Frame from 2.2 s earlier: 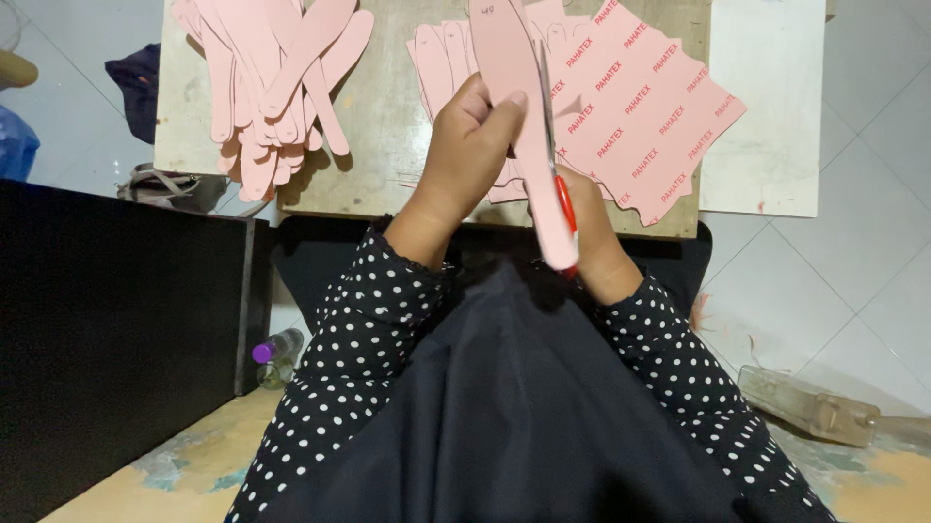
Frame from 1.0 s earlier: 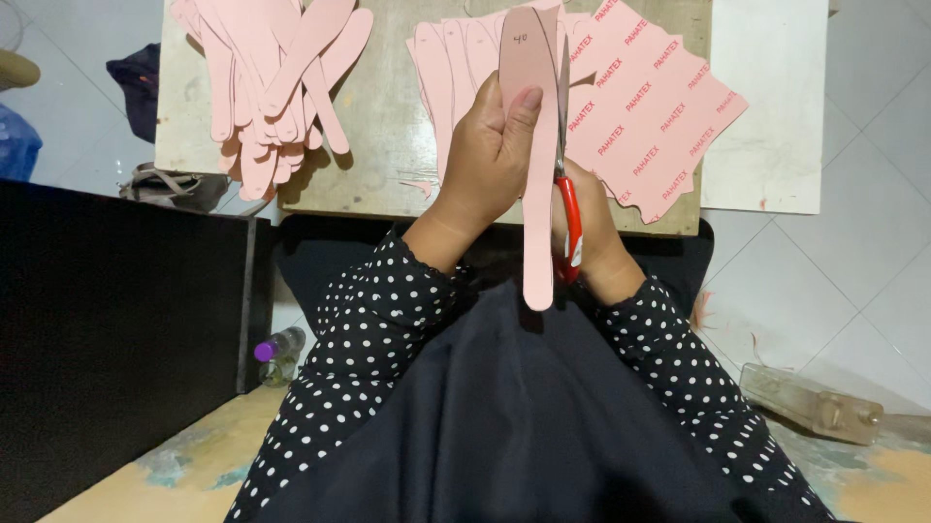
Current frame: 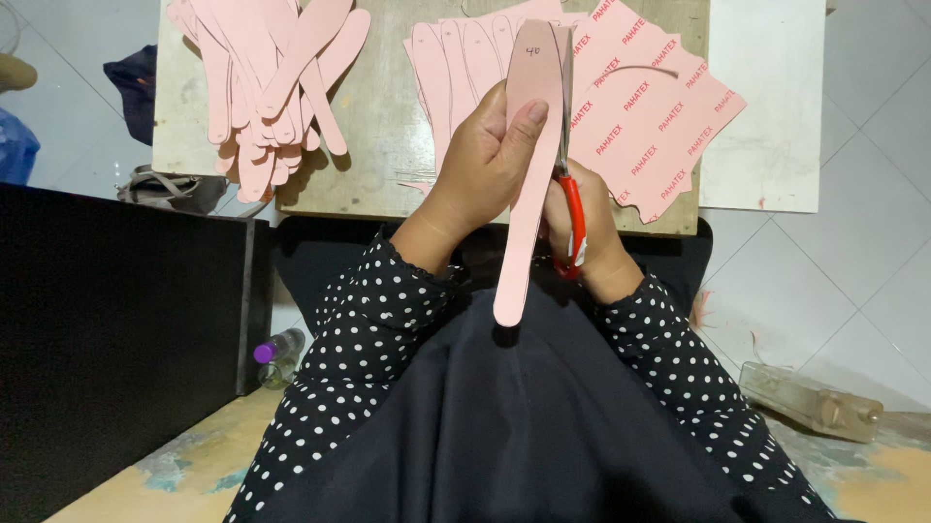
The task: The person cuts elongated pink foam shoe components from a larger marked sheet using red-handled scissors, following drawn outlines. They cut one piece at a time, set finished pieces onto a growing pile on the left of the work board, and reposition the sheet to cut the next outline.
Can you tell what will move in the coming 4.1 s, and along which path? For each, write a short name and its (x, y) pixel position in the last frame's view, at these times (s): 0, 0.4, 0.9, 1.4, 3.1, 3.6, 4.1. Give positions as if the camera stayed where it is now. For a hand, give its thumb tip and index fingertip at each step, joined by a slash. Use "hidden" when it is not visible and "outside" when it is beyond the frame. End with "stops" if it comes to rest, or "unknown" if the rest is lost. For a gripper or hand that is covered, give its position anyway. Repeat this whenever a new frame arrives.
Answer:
red-handled scissors: (563, 169) (568, 171) (568, 166) (565, 162) (622, 146) (679, 140) (690, 151)
elongated pink foam piece: (534, 170) (532, 185) (523, 196) (506, 202) hidden (346, 79) (346, 79)
pink foam sheet with drawn outlines and printed back: (644, 110) (644, 110) (644, 110) (644, 110) (644, 110) (644, 110) (682, 101)
left hand: (541, 105)/(553, 102) (549, 121)/(563, 110) (543, 138)/(557, 135) (536, 152)/(544, 148) unknown
right hand: (540, 181)/(525, 195) (551, 182)/(531, 187) (553, 181)/(539, 189) (550, 184)/(545, 197) (600, 154)/(598, 176) (649, 143)/(629, 154) (659, 140)/(638, 158)

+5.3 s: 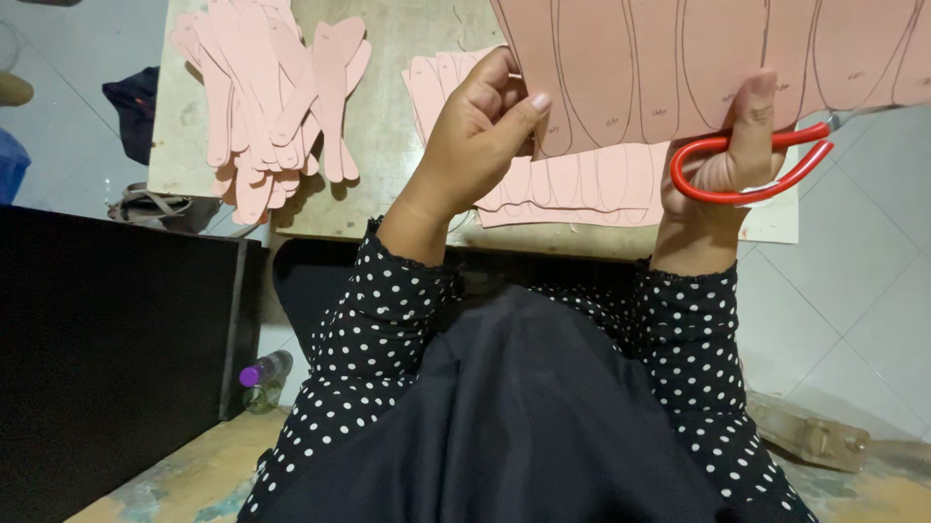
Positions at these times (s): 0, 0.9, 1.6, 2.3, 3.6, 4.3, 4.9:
red-handled scissors: (793, 142) (575, 176) (593, 176) (585, 185) (584, 184) (581, 188) (571, 185)
pink foam sheet with drawn outlines and printed back: (706, 58) (593, 43) (585, 51) (600, 54) (680, 50) (693, 71) (671, 63)
left hand: (544, 99)/(557, 70) (534, 82)/(534, 77) (556, 97)/(556, 82) (544, 94)/(552, 84) (556, 98)/(556, 100) (557, 112)/(544, 143) (537, 112)/(524, 141)
right hand: (771, 80)/(726, 85) (539, 212)/(533, 187) (588, 197)/(555, 189) (576, 201)/(557, 209) (581, 209)/(560, 231) (585, 211)/(540, 193) (564, 208)/(553, 230)

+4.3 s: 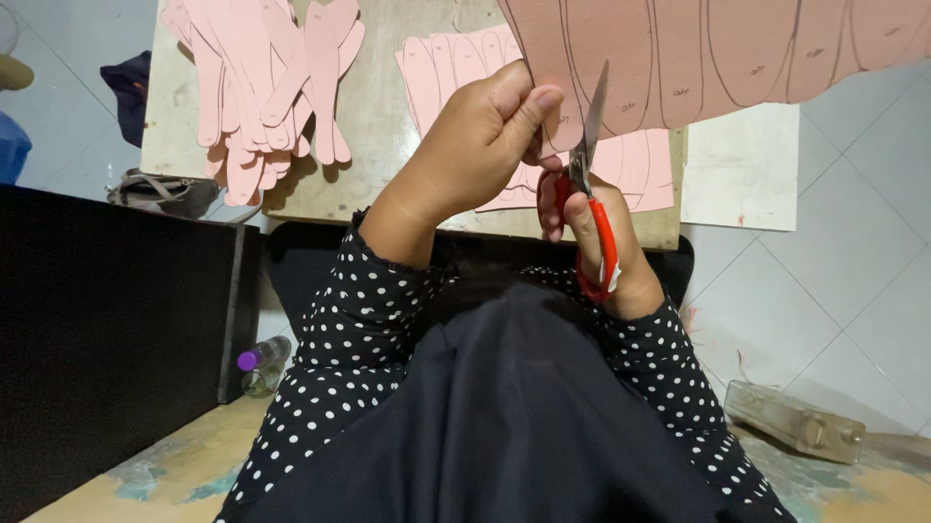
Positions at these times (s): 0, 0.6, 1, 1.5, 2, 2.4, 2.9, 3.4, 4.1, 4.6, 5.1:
red-handled scissors: (579, 173) (570, 171) (552, 175) (553, 166) (555, 166) (543, 167) (518, 176) (545, 182) (549, 180) (567, 188) (565, 191)
pink foam sheet with drawn outlines and printed back: (698, 44) (682, 36) (682, 36) (691, 51) (680, 41) (668, 39) (609, 52) (634, 64) (656, 61) (686, 68) (668, 64)
left hand: (554, 90)/(542, 124) (534, 90)/(521, 122) (531, 60)/(524, 77) (546, 65)/(546, 74) (543, 59)/(542, 72) (510, 49)/(517, 65) (512, 50)/(497, 80) (529, 62)/(522, 94) (522, 62)/(522, 96) (543, 78)/(541, 107) (539, 76)/(544, 111)
right hand: (581, 197)/(537, 178) (560, 194)/(550, 218) (536, 191)/(529, 210) (551, 184)/(528, 217) (542, 181)/(534, 217) (522, 185)/(525, 214) (536, 190)/(493, 229) (522, 202)/(511, 212) (528, 199)/(523, 213) (542, 199)/(527, 208) (543, 187)/(530, 202)

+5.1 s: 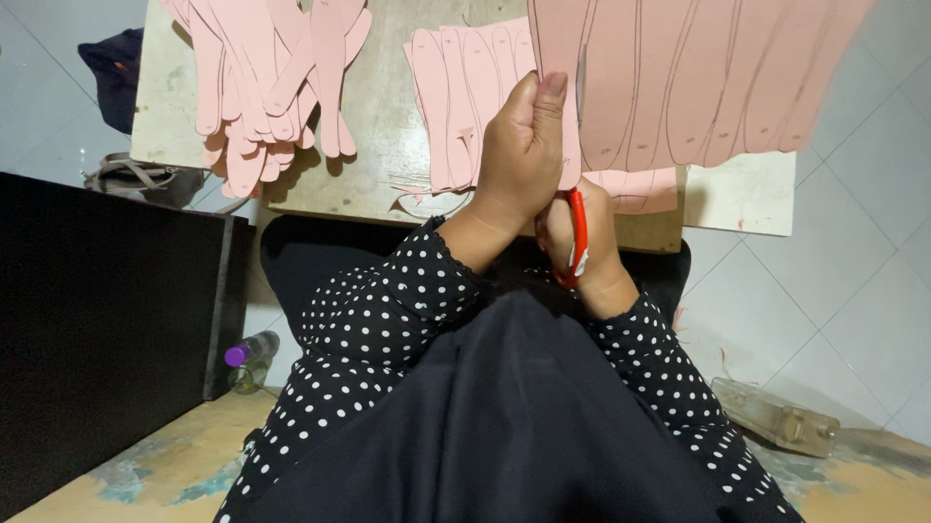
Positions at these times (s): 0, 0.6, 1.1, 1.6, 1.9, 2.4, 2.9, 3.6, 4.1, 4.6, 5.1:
red-handled scissors: (575, 195) (552, 212) (544, 206) (519, 183) (515, 184) (524, 194) (510, 194) (529, 200) (552, 254) (552, 255) (542, 257)
pink foam sheet with drawn outlines and printed back: (687, 76) (634, 89) (621, 82) (589, 98) (580, 100) (592, 101) (564, 91) (625, 115) (627, 108) stops
left hand: (560, 81)/(560, 115) (506, 54)/(508, 88) (493, 52)/(496, 84) (493, 56)/(491, 88) (494, 66)/(493, 87) (500, 62)/(496, 103) (471, 59)/(474, 80) (501, 79)/(506, 119) (520, 93)/(533, 111) (521, 93)/(528, 125) (498, 63)/(505, 73)
right hand: (553, 190)/(540, 204) (522, 216)/(516, 221) (519, 208)/(523, 235) (512, 223)/(498, 234) (517, 225)/(495, 238) (513, 227)/(491, 219) (506, 238)/(487, 238) (504, 226)/(493, 214) (515, 210)/(511, 212) (519, 213)/(519, 222) (513, 209)/(512, 203)

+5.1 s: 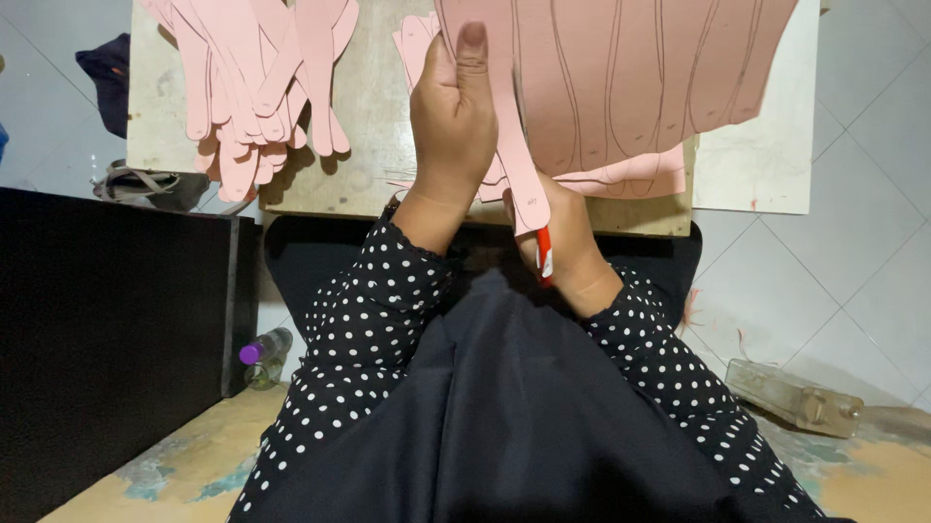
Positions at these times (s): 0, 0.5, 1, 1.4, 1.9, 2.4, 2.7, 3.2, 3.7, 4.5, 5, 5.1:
red-handled scissors: (544, 244) (555, 273) (554, 276) (559, 278) (553, 257) (554, 263) (549, 101) (564, 189) (564, 176) stops
pink foam sheet with drawn outlines and printed back: (618, 76) (614, 89) (626, 83) (632, 74) (661, 66) (649, 69) (634, 72) (650, 80) (678, 97) (662, 106) (652, 102) (649, 102)
left hand: (480, 43)/(490, 53) (504, 67)/(512, 96) (519, 73)/(524, 105) (528, 76)/(534, 107) (540, 88)/(539, 125) (525, 70)/(532, 93) (506, 55)/(510, 81) (522, 63)/(523, 98) (538, 80)/(539, 93) (538, 88)/(534, 96) (541, 86)/(538, 101) (540, 89)/(539, 104)
right hand: (510, 196)/(510, 191) (514, 199)/(515, 203) (524, 195)/(523, 200) (530, 188)/(531, 197) (539, 180)/(534, 188) (536, 180)/(531, 174) (523, 194)/(520, 185) (530, 188)/(528, 193) (533, 183)/(532, 191) (542, 181)/(531, 187) stops

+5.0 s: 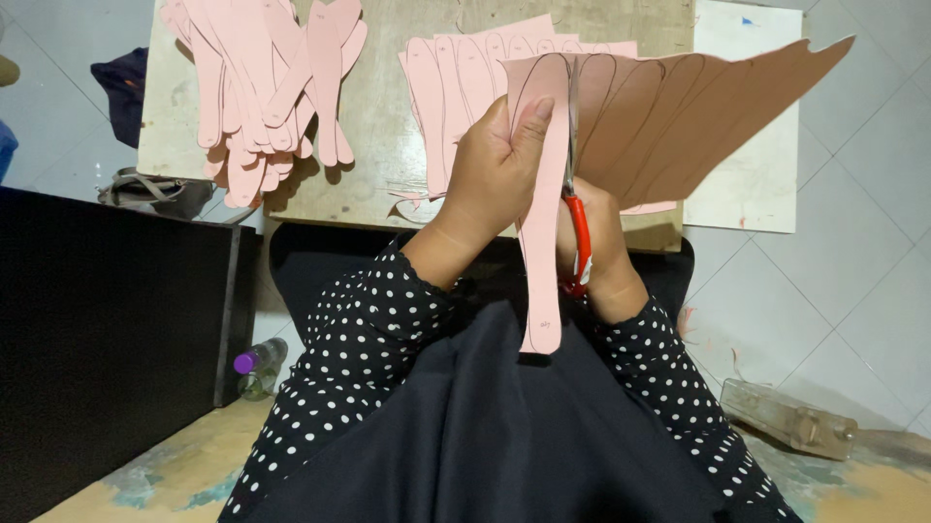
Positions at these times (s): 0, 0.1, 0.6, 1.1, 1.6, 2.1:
red-handled scissors: (569, 187) (568, 188) (572, 184) (578, 175) (585, 160) (580, 145)
pink foam sheet with drawn outlines and printed back: (658, 123) (655, 124) (641, 126) (646, 126) (670, 142) (661, 143)
left hand: (549, 104)/(545, 120) (548, 107)/(546, 123) (552, 113)/(556, 127) (554, 122)/(556, 137) (555, 123)/(561, 139) (543, 112)/(542, 131)
right hand: (542, 194)/(533, 208) (546, 195)/(533, 206) (548, 192)/(536, 195) (557, 186)/(543, 193) (566, 181)/(564, 199) (562, 173)/(565, 195)

